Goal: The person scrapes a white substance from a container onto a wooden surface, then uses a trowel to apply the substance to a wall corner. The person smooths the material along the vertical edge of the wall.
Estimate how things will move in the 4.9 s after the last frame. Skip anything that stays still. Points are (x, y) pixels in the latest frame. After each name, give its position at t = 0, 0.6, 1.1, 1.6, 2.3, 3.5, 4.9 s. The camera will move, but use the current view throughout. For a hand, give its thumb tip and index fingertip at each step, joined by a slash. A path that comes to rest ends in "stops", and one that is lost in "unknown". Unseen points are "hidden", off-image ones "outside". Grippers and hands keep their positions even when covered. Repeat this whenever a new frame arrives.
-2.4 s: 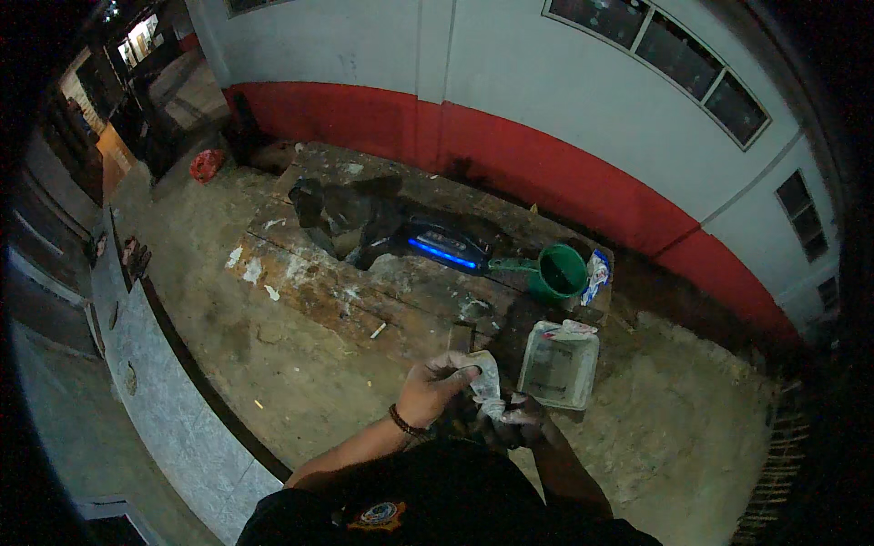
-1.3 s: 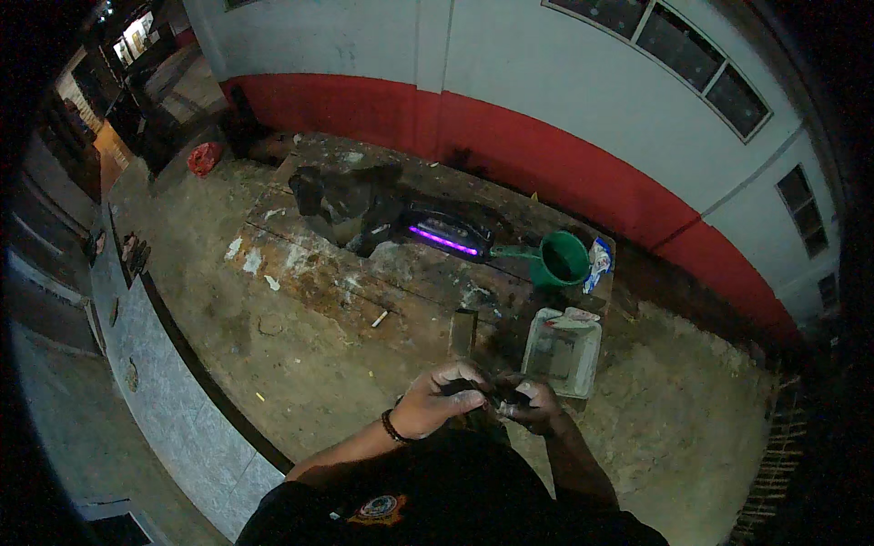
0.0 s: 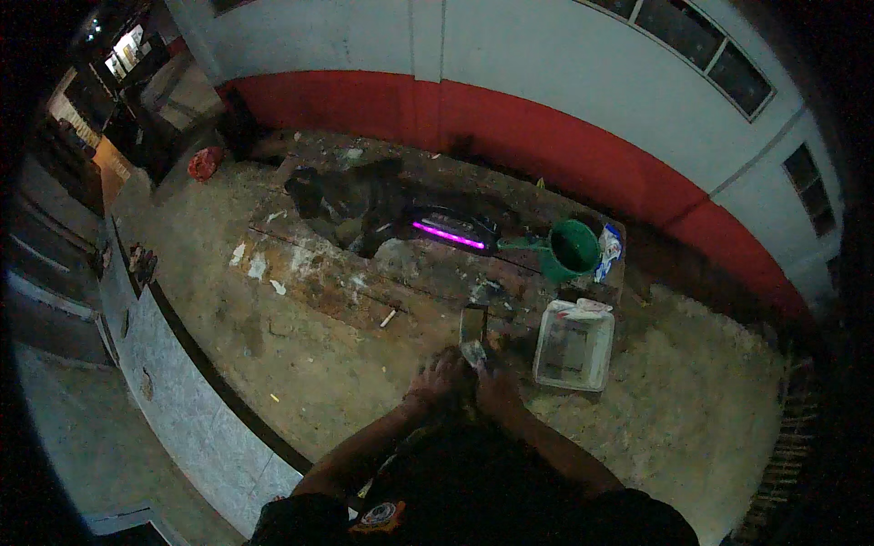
metal putty knife: (477, 359) (476, 347) (488, 336) (487, 348) (477, 357) (504, 339) (502, 366)
left hand: (457, 390)/(459, 359) (455, 402)/(457, 363) (457, 381)/(450, 351) (457, 373)/(444, 360) (447, 374)/(432, 350) (454, 370)/(439, 347) (471, 384)/(460, 365)
right hand: (482, 370)/(481, 350) (484, 367)/(479, 347) (491, 349)/(484, 340) (493, 364)/(496, 342) (479, 373)/(474, 354) (500, 357)/(504, 340) (510, 384)/(508, 362)

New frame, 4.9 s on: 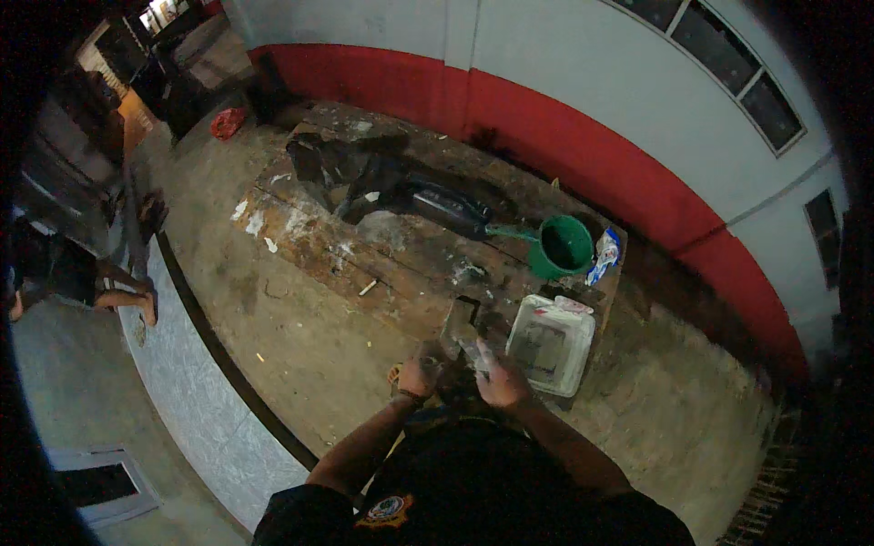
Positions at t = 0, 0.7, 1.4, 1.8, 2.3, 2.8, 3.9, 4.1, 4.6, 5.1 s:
metal putty knife: (475, 355) (464, 347) (472, 337) (471, 332) (459, 354) (471, 329) (467, 323) (459, 360) (467, 330) (470, 349)
left hand: (442, 369)/(435, 348) (435, 377)/(440, 354) (419, 368)/(430, 357) (416, 369)/(438, 358) (417, 376)/(433, 361) (420, 371)/(439, 358) (419, 375)/(439, 356) (416, 379)/(419, 372) stops
right hand: (480, 375)/(482, 352) (455, 358)/(463, 331) (455, 369)/(462, 343) (456, 367)/(464, 341) (452, 363)/(464, 336) (458, 369)/(459, 340) (452, 364)/(462, 333) (454, 369)/(464, 340) (459, 355)/(465, 337) (471, 368)/(471, 354)

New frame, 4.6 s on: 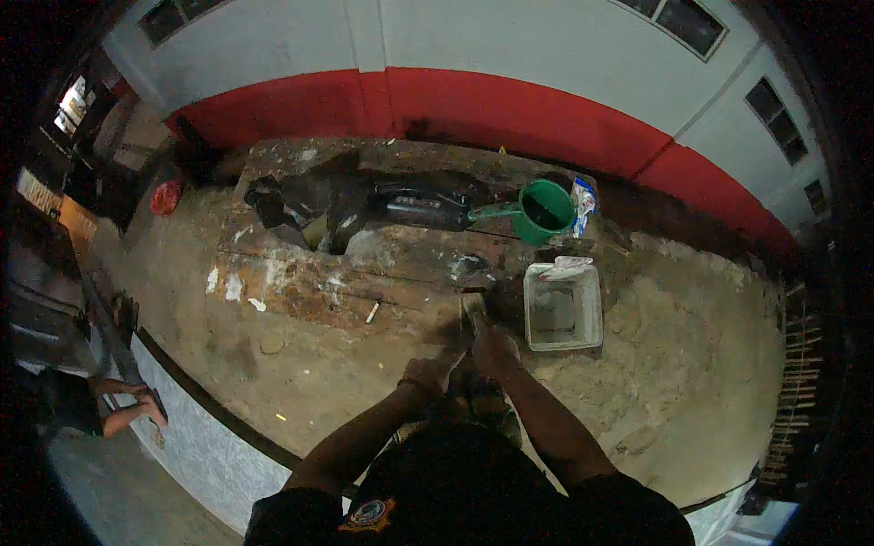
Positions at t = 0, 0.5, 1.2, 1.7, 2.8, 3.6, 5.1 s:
metal putty knife: (478, 319) (486, 336) (479, 342) (479, 346) (544, 312) (474, 333) (476, 322)
left hand: (449, 380)/(444, 374) (454, 380)/(444, 375) (450, 385)/(449, 365) (443, 385)/(451, 352) (458, 384)/(456, 349) (456, 384)/(449, 369) (453, 387)/(446, 377)
right hand: (480, 345)/(479, 326) (494, 353)/(488, 340) (480, 356)/(478, 333) (472, 357)/(469, 333) (554, 325)/(551, 307) (479, 353)/(481, 331) (474, 357)/(473, 336)

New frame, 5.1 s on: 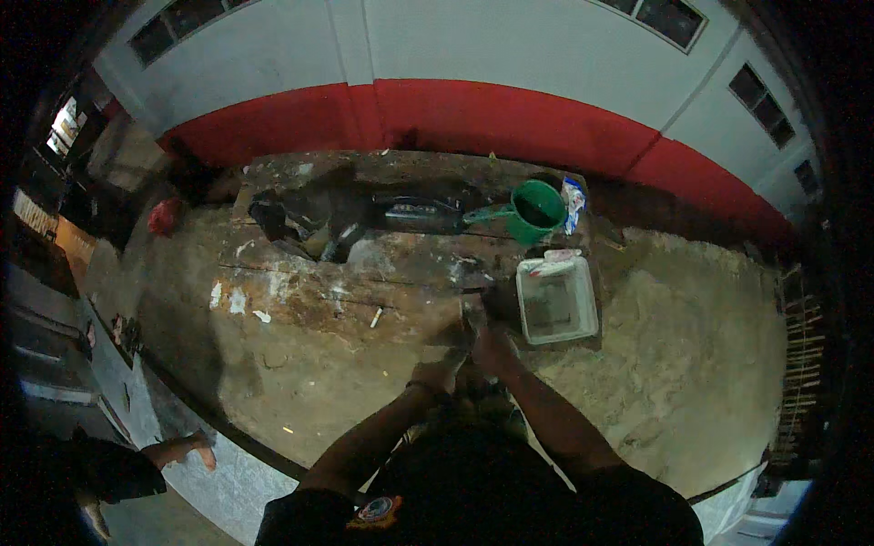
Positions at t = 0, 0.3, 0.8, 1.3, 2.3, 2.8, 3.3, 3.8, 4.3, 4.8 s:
metal putty knife: (477, 321) (476, 332) (473, 316) (475, 338) (481, 343) (478, 338) (524, 315) (620, 368) (692, 436) (699, 470)
left hand: (459, 386)/(451, 376) (455, 390)/(443, 380) (451, 388)/(440, 378) (447, 388)/(441, 372) (449, 390)/(452, 358) (450, 381)/(457, 348) (478, 351)/(479, 325) (618, 361)/(620, 346) (701, 410)/(693, 409) (727, 440)/(723, 436)
right hand: (477, 356)/(475, 335) (474, 355)/(474, 335) (472, 356)/(475, 340) (465, 351)/(472, 331) (482, 360)/(483, 340) (475, 360)/(477, 340) (523, 353)/(535, 328) (616, 396)/(624, 380) (692, 449)/(696, 444) (691, 475)/(688, 476)

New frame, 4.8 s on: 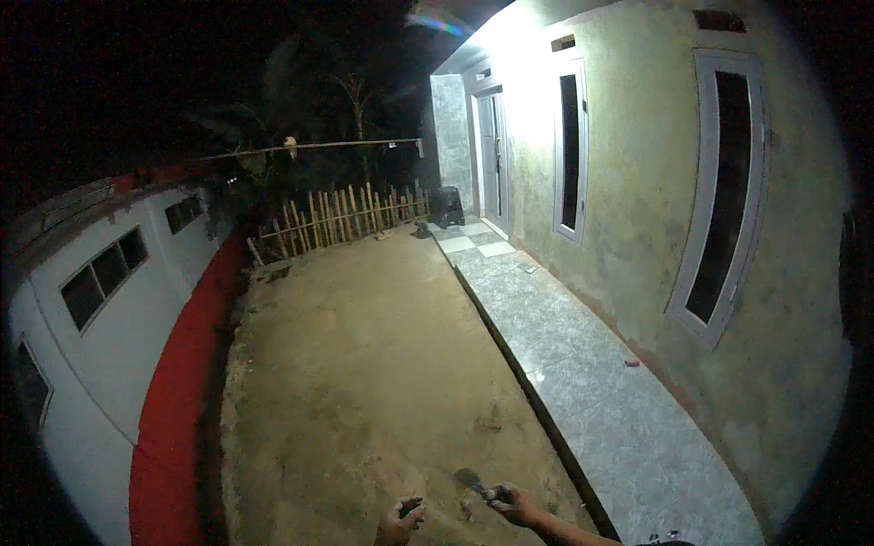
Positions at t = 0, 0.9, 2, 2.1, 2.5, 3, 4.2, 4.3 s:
metal putty knife: (479, 487) (478, 299) (438, 227) (437, 236) (439, 218) (441, 199) (459, 204) (458, 204)
left hand: (421, 506)/(419, 500) (409, 305)/(410, 311) (390, 223)/(389, 229) (391, 217)/(390, 222) (399, 207)/(398, 212) (413, 209)/(413, 215) (439, 199)/(437, 203) (440, 199)/(438, 203)
right hand: (491, 506)/(492, 500) (475, 307)/(482, 309) (434, 229)/(439, 233) (432, 236)/(438, 241) (439, 235)/(443, 238) (438, 200)/(439, 202) (456, 203)/(456, 207) (455, 203)/(454, 206)

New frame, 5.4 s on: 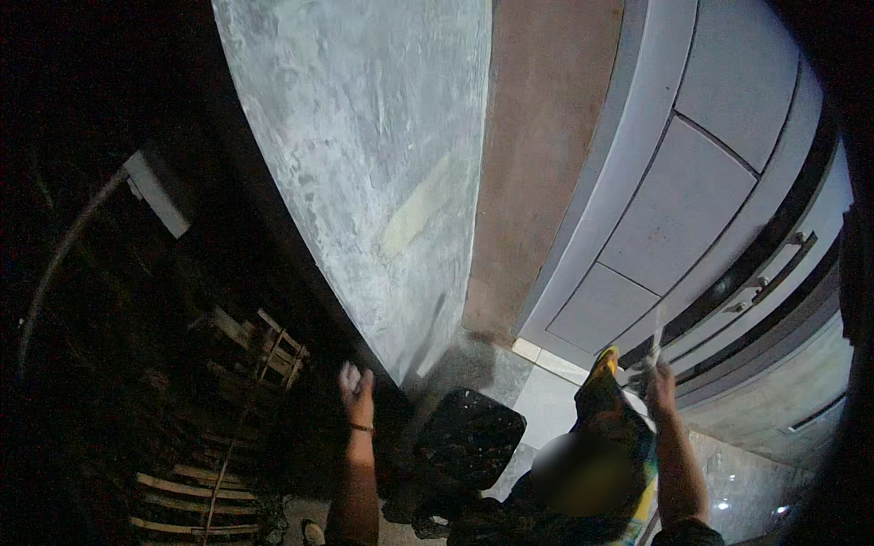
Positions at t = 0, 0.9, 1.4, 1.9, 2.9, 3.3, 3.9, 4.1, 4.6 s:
metal putty knife: (655, 344) (482, 318) (533, 174) (567, 41) hidden hidden hidden hidden hidden
left hand: (369, 374)/(347, 363) (238, 56)/(180, 66) (214, 62)/(200, 83) outside unknown
right hand: (641, 366)/(638, 368) (483, 358)/(474, 350) (450, 284)/(453, 282) (582, 68)/(581, 47) unknown

